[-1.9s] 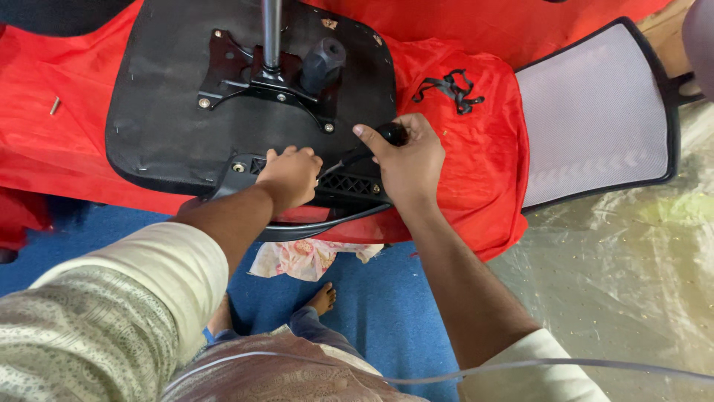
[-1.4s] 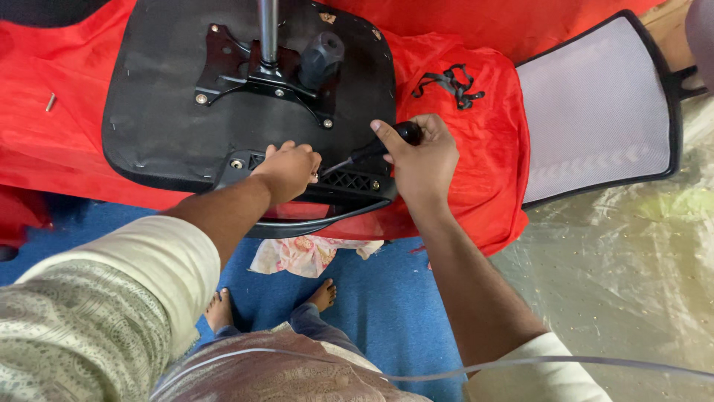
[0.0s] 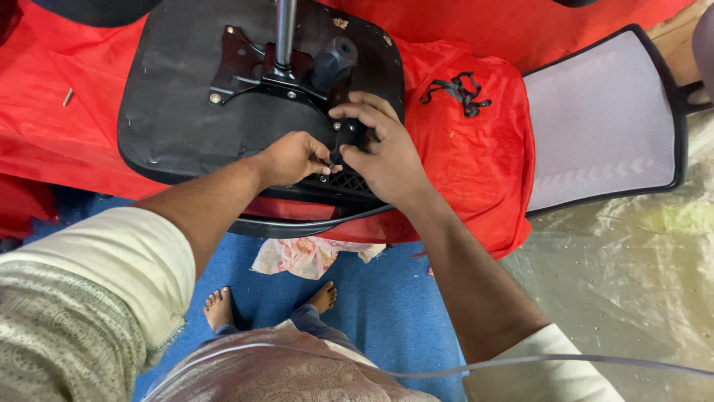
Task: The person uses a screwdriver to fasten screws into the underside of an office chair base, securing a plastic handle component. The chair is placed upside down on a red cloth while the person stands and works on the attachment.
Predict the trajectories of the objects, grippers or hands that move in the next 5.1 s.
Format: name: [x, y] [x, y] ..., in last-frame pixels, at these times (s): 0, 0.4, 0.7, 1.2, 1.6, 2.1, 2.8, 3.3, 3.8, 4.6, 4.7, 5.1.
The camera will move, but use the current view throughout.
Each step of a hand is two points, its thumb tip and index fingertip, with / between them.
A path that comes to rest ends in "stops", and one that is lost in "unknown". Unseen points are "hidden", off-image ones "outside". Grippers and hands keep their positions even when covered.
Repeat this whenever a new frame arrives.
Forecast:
black-handled screwdriver: [346, 138] [361, 149] [365, 150] [367, 149] [356, 149] [349, 144] [352, 143] [354, 145] [355, 151] [348, 155] [348, 156] [352, 148]
left hand: [327, 172]/[334, 169] [328, 176]/[332, 167] [306, 175]/[322, 170] [309, 179]/[326, 174] [301, 174]/[322, 175] [310, 177]/[322, 177] stops
right hand: [344, 152]/[334, 112] [345, 146]/[363, 105] [355, 148]/[374, 121] [357, 143]/[373, 133] [357, 160]/[361, 123] [349, 157]/[346, 112] [341, 142]/[352, 114] [345, 155]/[351, 125] [350, 156]/[353, 131] [347, 165]/[342, 144] [347, 165]/[344, 145] [348, 158]/[351, 113]

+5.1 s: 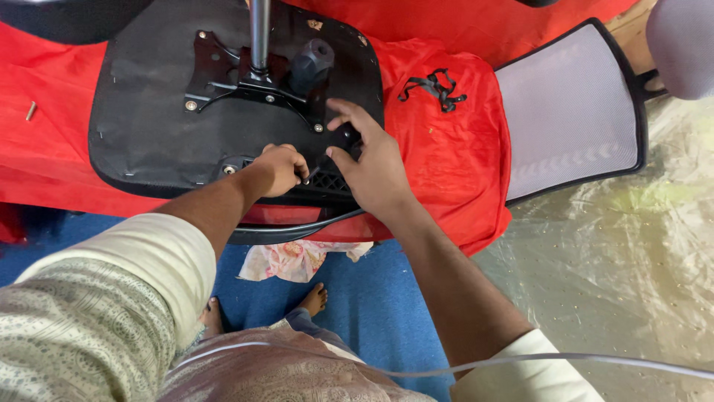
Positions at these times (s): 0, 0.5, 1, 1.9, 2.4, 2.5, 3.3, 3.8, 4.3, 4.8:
black-handled screwdriver: [337, 146] [334, 147] [330, 139] [335, 137] [335, 134] [339, 142] [364, 160] [291, 161] [249, 129] [231, 120]
office chair with mesh back: [257, 114] [257, 114] [257, 114] [257, 114] [257, 114] [257, 114] [250, 115] [246, 116] [199, 98] [167, 94]
metal screw: [306, 181] [305, 180] [304, 182] [304, 179] hidden hidden hidden [146, 128] [39, 122] [43, 117]
left hand: [297, 183]/[305, 178] [298, 184]/[311, 177] [296, 180]/[306, 176] [312, 176]/[313, 166] [317, 171]/[317, 164] [316, 175]/[315, 167] [309, 154]/[300, 152] [134, 113]/[143, 133] [37, 124]/[23, 131] [67, 121]/[60, 118]
right hand: [333, 157]/[334, 112] [333, 156]/[329, 112] [329, 150]/[326, 113] [321, 147]/[324, 117] [322, 141]/[320, 102] [332, 142]/[334, 99] [368, 144]/[378, 109] [342, 112]/[341, 130] [290, 126]/[278, 141] [272, 120]/[262, 131]

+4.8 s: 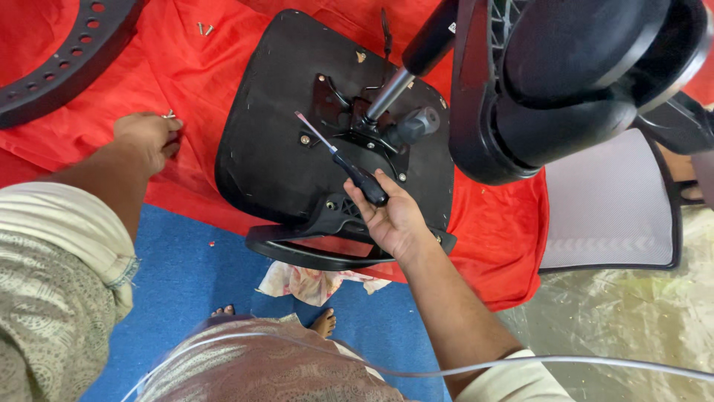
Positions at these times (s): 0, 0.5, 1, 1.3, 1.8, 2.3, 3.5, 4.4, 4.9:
black-handled screwdriver: [344, 161] [349, 155] [388, 181] [435, 203] [491, 231] [496, 244] [490, 252] [492, 249] [498, 251]
office chair with mesh back: [353, 152] [360, 155] [376, 173] [396, 182] [390, 189] stops
metal screw: [168, 116] [183, 117] stops
left hand: [177, 120]/[171, 116] [212, 125]/[202, 120] [283, 164]/[262, 140] [345, 199]/[330, 170] [388, 243]/[393, 217] [411, 252]/[425, 240] [397, 257]/[414, 240] [399, 255]/[417, 241] [394, 251]/[413, 239]
right hand: [381, 170]/[368, 176] [385, 165]/[371, 169] [411, 190]/[403, 191] [466, 212]/[470, 210] [507, 219]/[518, 218] [502, 229]/[515, 231] [484, 246]/[492, 241] [486, 235]/[513, 233] [497, 234]/[509, 243]

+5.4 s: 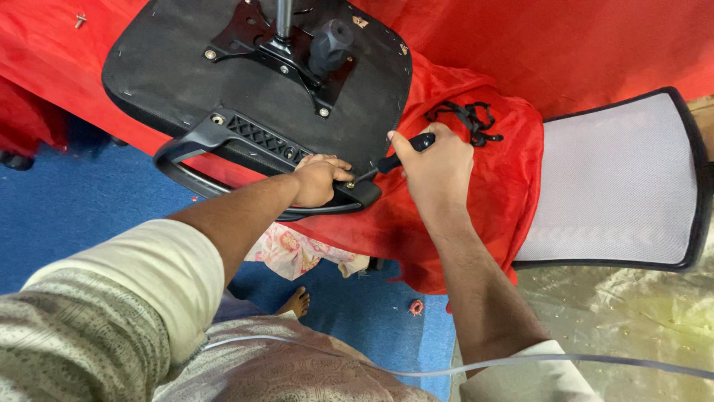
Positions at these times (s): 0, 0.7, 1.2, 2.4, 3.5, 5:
black-handled screwdriver: [394, 160] [381, 161] [385, 157] [381, 158] stops
left hand: [326, 190]/[353, 179] [359, 181]/[373, 169] [361, 173]/[367, 165] [368, 184]/[354, 170] [376, 183]/[364, 168] [364, 185]/[362, 173]
right hand: [394, 137]/[414, 153] [370, 175]/[377, 156] [366, 155]/[396, 150] [367, 157]/[374, 124] [366, 151]/[369, 127] [373, 165]/[383, 127]

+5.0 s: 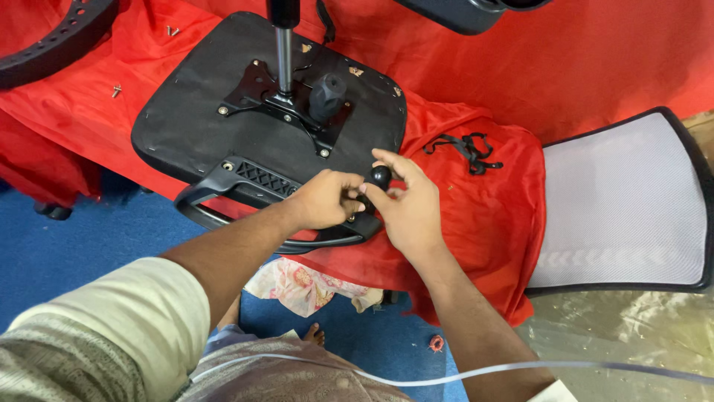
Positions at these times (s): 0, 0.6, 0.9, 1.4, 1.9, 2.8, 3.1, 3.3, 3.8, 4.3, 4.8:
black-handled screwdriver: [374, 185] [372, 185] [377, 190] [376, 188] [364, 187] [366, 194] [362, 186] [365, 190] [359, 185] [353, 179] [350, 186]
metal screw: [350, 218] [352, 216] [353, 220] [350, 216] [352, 216] [344, 217] [342, 217] [337, 216] [330, 215] [329, 213] [336, 221]
left hand: [364, 210]/[361, 199] [359, 210]/[364, 199] [330, 203]/[350, 199] [326, 227]/[352, 211] [325, 230]/[349, 213] [320, 238]/[352, 216] [316, 237]/[346, 217] [316, 238]/[344, 218] [316, 235]/[346, 218] [313, 234]/[349, 218] [314, 240]/[346, 222]
right hand: [367, 190]/[374, 155] [364, 186]/[366, 148] [380, 187]/[377, 165] [377, 188]/[374, 157] [356, 192]/[354, 160] [352, 194]/[354, 167] [351, 189]/[355, 161] [363, 193]/[357, 162] [354, 183]/[362, 152] [344, 180]/[352, 151] [330, 188]/[337, 169]

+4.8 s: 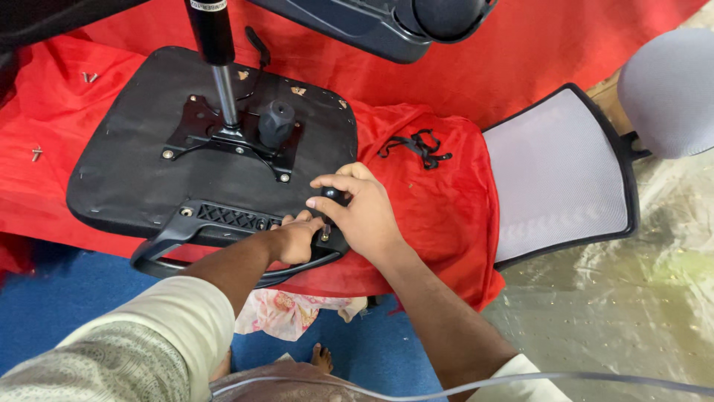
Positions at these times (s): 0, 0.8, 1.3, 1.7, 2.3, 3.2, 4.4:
black-handled screwdriver: [330, 201] [339, 201] stops
right hand: [312, 207]/[314, 187] [337, 199]/[332, 168] [331, 200]/[327, 176] [330, 204]/[327, 182] [341, 205]/[338, 180] [340, 202]/[340, 168] [333, 201]/[333, 181]

